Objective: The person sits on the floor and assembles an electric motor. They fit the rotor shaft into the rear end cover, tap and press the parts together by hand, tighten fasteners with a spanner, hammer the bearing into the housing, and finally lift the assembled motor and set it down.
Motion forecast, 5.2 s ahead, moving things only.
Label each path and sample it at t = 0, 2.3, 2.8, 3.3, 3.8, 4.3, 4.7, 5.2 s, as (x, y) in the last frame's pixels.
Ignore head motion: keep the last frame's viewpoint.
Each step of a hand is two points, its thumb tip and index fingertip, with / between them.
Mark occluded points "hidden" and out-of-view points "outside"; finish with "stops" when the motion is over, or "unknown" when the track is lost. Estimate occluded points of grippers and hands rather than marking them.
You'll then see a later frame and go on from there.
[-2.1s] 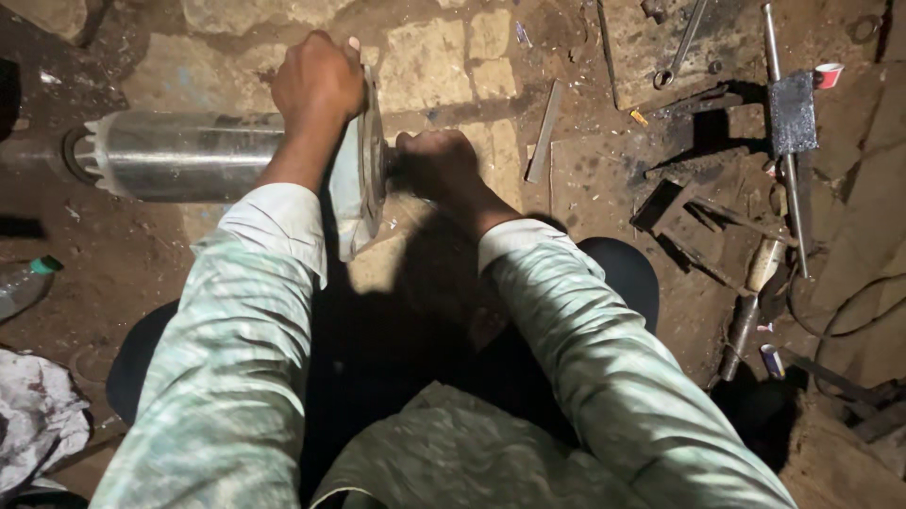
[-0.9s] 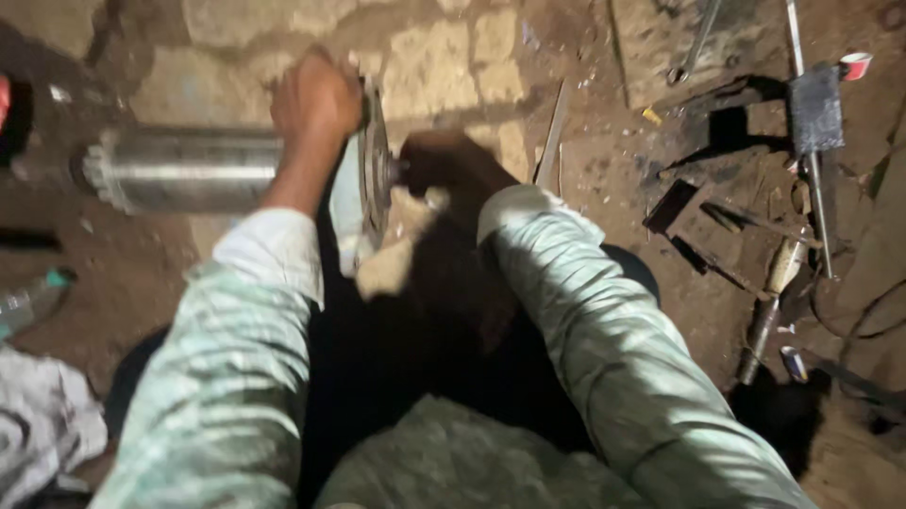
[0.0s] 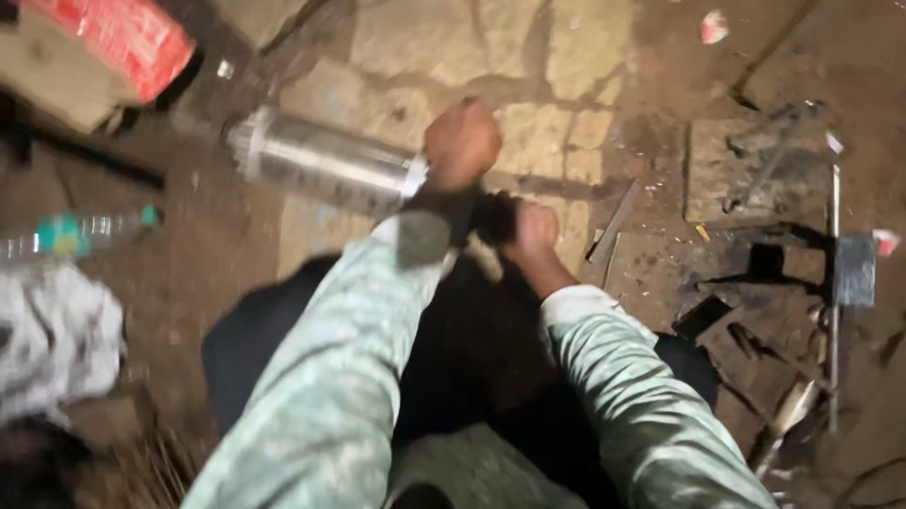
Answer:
steel motor rotor with pale green end cover: (365, 173) (354, 180) (353, 192) (350, 205) (351, 197) (334, 207) (410, 290) (450, 248)
right hand: (481, 236)/(495, 206) (511, 226)/(506, 207) (511, 234)/(515, 237) (509, 236)/(509, 224) (471, 221)/(483, 217) (456, 305)/(463, 273) outside/(464, 478) (506, 461)/(515, 451)

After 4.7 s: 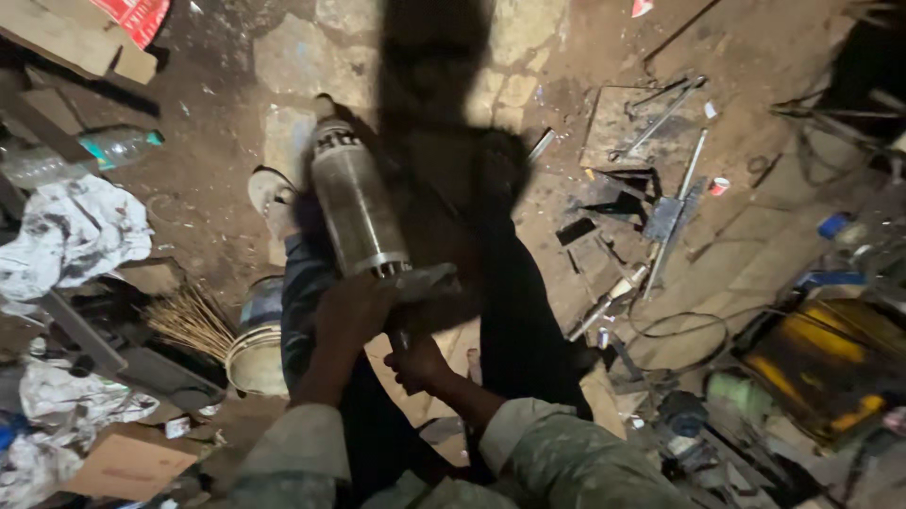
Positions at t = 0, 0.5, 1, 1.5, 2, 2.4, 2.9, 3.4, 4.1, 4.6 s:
steel motor rotor with pale green end cover: (368, 226) (396, 208) (364, 170) (359, 136) (267, 153) (259, 153) (267, 147) (270, 135) (292, 161) (299, 159)
left hand: (393, 286)/(386, 285) (407, 248)/(377, 258) (275, 114)/(281, 168) (248, 84)/(265, 109) (242, 177)/(244, 192) (247, 177)/(247, 187) (241, 185)/(246, 196) (256, 142)/(262, 168) (276, 186)/(281, 201) (277, 188)/(281, 198)
right hand: (387, 358)/(399, 331) (417, 336)/(426, 326) (373, 277)/(388, 208) (395, 75)/(421, 55) (299, 103)/(349, 72) (320, 105)/(367, 81) (322, 117)/(363, 86) (308, 68)/(320, 30) (411, 328)/(418, 318) (414, 331)/(416, 313)

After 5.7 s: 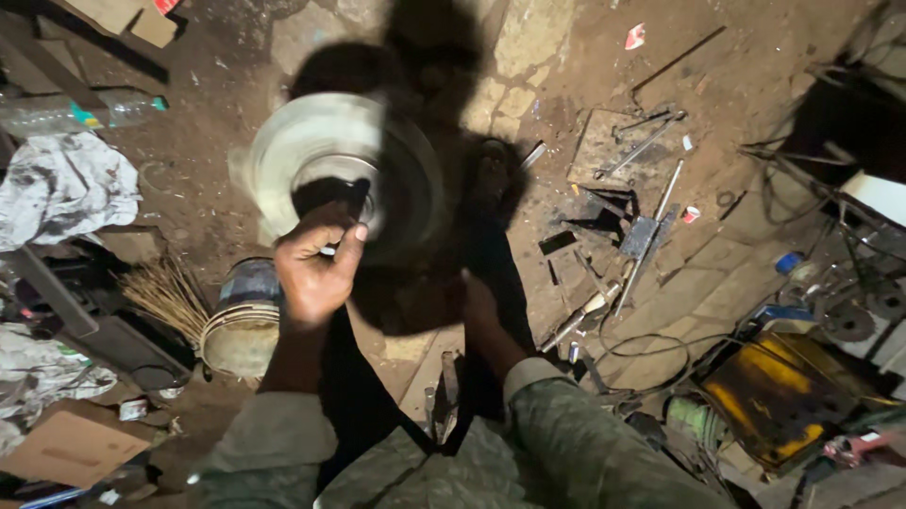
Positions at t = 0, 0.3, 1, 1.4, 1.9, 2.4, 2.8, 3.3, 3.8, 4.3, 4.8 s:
steel motor rotor with pale green end cover: (344, 181) (353, 180) (359, 170) (356, 163) (360, 167) (383, 187) (381, 190) (382, 194) (384, 200) (378, 188) (380, 192)
left hand: (359, 226)/(349, 237) (365, 228)/(361, 235) (380, 220)/(372, 227) (384, 214)/(376, 222) (386, 226)/(382, 229) (278, 153)/(284, 160) (277, 167)/(297, 195) (285, 168)/(313, 187) (293, 174)/(313, 201) (275, 145)/(302, 186) (267, 125)/(266, 155)
right hand: (454, 268)/(444, 274) (494, 248)/(464, 261) (511, 177)/(500, 155) (417, 144)/(446, 134) (425, 143)/(447, 128) (427, 161)/(459, 130) (426, 158)/(457, 127) (429, 169)/(455, 149) (436, 184)/(460, 162) (423, 161)/(457, 140) (420, 143)/(454, 126)

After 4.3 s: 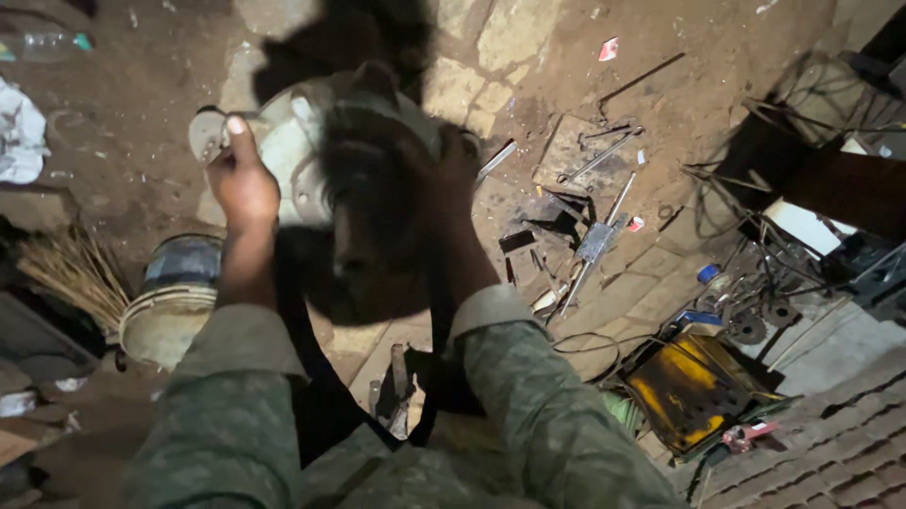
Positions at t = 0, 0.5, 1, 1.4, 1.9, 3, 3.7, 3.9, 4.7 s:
steel motor rotor with pale green end cover: (350, 167) (352, 171) (383, 176) (369, 139) (356, 143) (369, 161) (377, 129) (381, 130) (377, 159)
left hand: (233, 104)/(261, 156) (227, 79)/(219, 115) (288, 80)/(274, 124) (267, 58)/(271, 110) (236, 63)/(260, 94) (269, 78)/(277, 105) (273, 59)/(286, 101) (277, 67)/(295, 113) (285, 71)/(282, 108)
right hand: (402, 142)/(437, 125) (402, 122)/(436, 109) (425, 133)/(460, 130) (422, 109)/(453, 107) (390, 104)/(396, 73) (418, 117)/(449, 118) (432, 97)/(452, 102) (440, 101)/(458, 114) (425, 134)/(445, 140)

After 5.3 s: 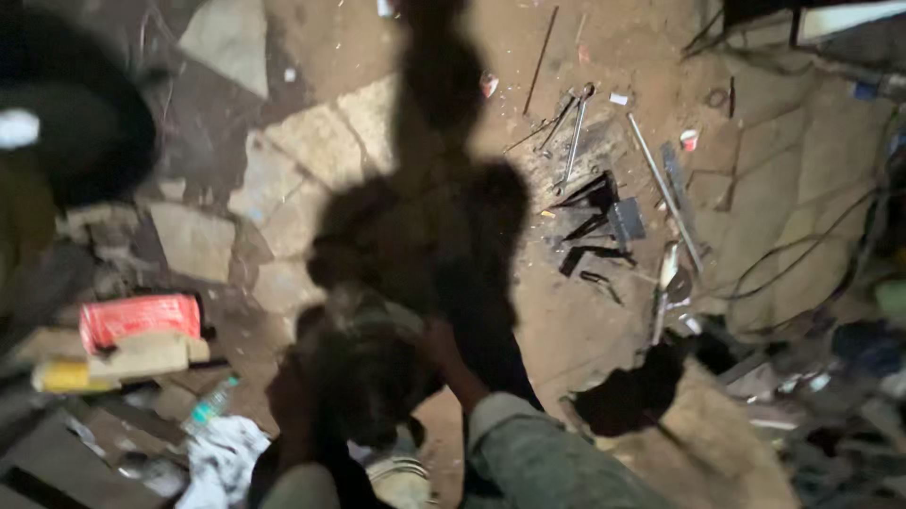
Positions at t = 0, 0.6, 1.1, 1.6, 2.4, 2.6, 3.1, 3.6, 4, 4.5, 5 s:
steel motor rotor with pale green end cover: (365, 361) (357, 333) (436, 207) (430, 154) (412, 169) (419, 165) (414, 167) (419, 166) (423, 148) (430, 144) (435, 146)
left hand: (301, 336)/(292, 340) (301, 306)/(296, 291) (339, 192)/(347, 214) (342, 95)/(353, 106) (367, 239)/(340, 228) (371, 222)/(349, 210) (361, 245)/(346, 244) (350, 244)/(336, 240) (347, 231)/(332, 226) (354, 219)/(339, 211) (359, 216)/(344, 206)
right hand: (389, 328)/(412, 324) (398, 309)/(410, 309) (476, 266)/(486, 252) (444, 198)/(460, 198) (398, 198)/(413, 193) (388, 205)/(407, 203) (373, 212)/(395, 190) (370, 225)/(377, 208) (363, 216)/(371, 193) (368, 197)/(385, 172) (371, 191)/(391, 170)

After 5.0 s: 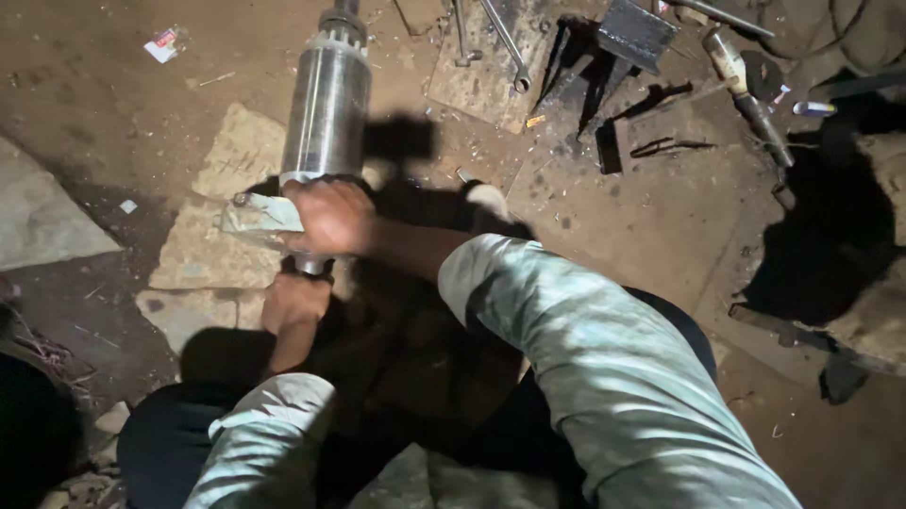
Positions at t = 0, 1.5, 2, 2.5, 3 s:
steel motor rotor with pale green end cover: (326, 139) (316, 142) (325, 145) (320, 135) (308, 126)
left hand: (321, 281)/(301, 284) (325, 284)/(305, 282) (306, 285)/(288, 292) (304, 263)/(304, 273) (284, 251)/(298, 262)
right hand: (284, 242)/(291, 202) (243, 237)/(252, 201) (251, 221)/(272, 198) (270, 233)/(290, 203) (273, 216)/(293, 172)

